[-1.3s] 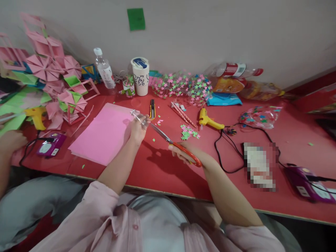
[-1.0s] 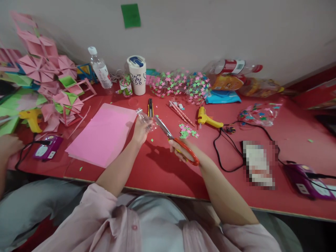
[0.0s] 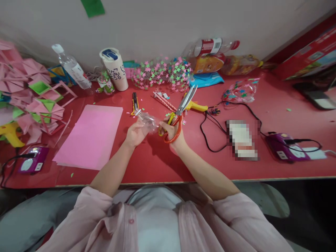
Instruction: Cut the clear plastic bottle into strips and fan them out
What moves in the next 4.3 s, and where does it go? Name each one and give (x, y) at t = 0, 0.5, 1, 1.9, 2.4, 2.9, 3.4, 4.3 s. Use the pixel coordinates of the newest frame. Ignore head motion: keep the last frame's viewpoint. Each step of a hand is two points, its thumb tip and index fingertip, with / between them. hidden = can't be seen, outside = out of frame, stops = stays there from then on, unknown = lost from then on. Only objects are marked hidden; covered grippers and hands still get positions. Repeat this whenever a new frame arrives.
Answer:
clear plastic bottle top: (147, 120) (147, 121) (145, 121) (125, 116) (125, 116) (122, 113) (127, 114) (132, 114)
red and yellow scissors: (177, 116) (175, 118) (174, 118) (154, 137) stops
left hand: (145, 119)/(146, 116) (150, 124)/(147, 117) (152, 124)/(147, 116) (130, 111)/(127, 112) (130, 111)/(127, 111) (130, 112)/(125, 110) (136, 113)/(129, 111) (140, 115)/(134, 113)
right hand: (159, 120)/(166, 120) (158, 123)/(164, 122) (158, 123)/(163, 122) (147, 143)/(157, 147) (146, 141)/(156, 148) (144, 141)/(157, 147) (146, 138)/(156, 147) (146, 138)/(157, 146)

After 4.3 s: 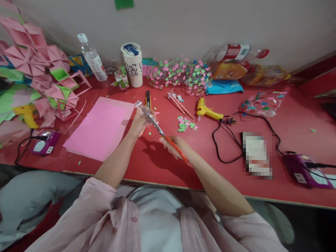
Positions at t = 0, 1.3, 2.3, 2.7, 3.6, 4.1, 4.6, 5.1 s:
clear plastic bottle top: (145, 113) (150, 115) (146, 114) (135, 111) (139, 112) stops
left hand: (154, 115)/(147, 111) (157, 120)/(151, 113) (155, 115)/(150, 114) (141, 107)/(137, 109) (146, 110)/(142, 110) stops

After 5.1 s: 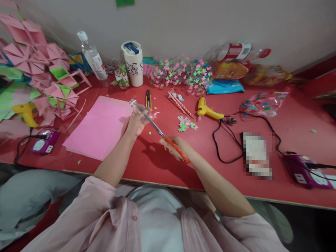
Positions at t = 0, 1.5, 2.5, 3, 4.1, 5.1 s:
clear plastic bottle top: (141, 111) (147, 114) (148, 115) (147, 114) (138, 110) (136, 109)
left hand: (148, 110)/(143, 108) (155, 116)/(150, 112) (158, 117)/(152, 114) (152, 113)/(147, 112) (145, 108)/(142, 105) (145, 108)/(140, 106)

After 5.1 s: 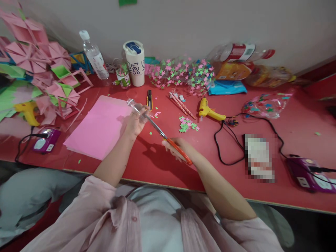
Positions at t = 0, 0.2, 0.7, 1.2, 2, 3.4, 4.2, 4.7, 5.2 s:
clear plastic bottle top: (138, 109) (142, 111) (141, 110) (145, 112) (149, 114) (148, 115) (138, 110) (139, 110) (142, 111)
left hand: (146, 108)/(141, 106) (150, 110)/(144, 108) (149, 109)/(144, 108) (153, 114)/(149, 110) (157, 117)/(152, 112) (153, 114)/(150, 111) (145, 108)/(142, 104) (147, 108)/(143, 106) (149, 110)/(144, 108)

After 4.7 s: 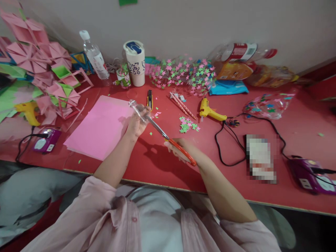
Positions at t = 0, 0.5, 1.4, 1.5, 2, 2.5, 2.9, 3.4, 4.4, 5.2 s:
clear plastic bottle top: (139, 111) (142, 112) (146, 113) (145, 112) (148, 114) (148, 115) (151, 116) (151, 117) (138, 111) (138, 111)
left hand: (147, 109)/(143, 106) (149, 111)/(145, 108) (152, 113)/(148, 110) (152, 114)/(148, 110) (154, 116)/(150, 112) (155, 116)/(151, 111) (159, 120)/(155, 116) (159, 119)/(155, 115) (145, 108)/(143, 105) (146, 109)/(142, 107)

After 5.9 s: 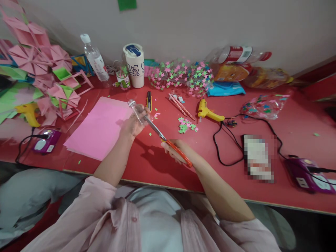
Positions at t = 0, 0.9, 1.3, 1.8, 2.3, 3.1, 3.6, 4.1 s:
clear plastic bottle top: (139, 111) (143, 114) (146, 115) (146, 115) (149, 117) (132, 110) (135, 111) (136, 111)
left hand: (147, 110)/(143, 108) (150, 113)/(145, 110) (153, 116)/(149, 113) (153, 116)/(149, 113) (156, 120)/(153, 116) (138, 104)/(137, 105) (138, 105)/(138, 98) (141, 105)/(141, 102)

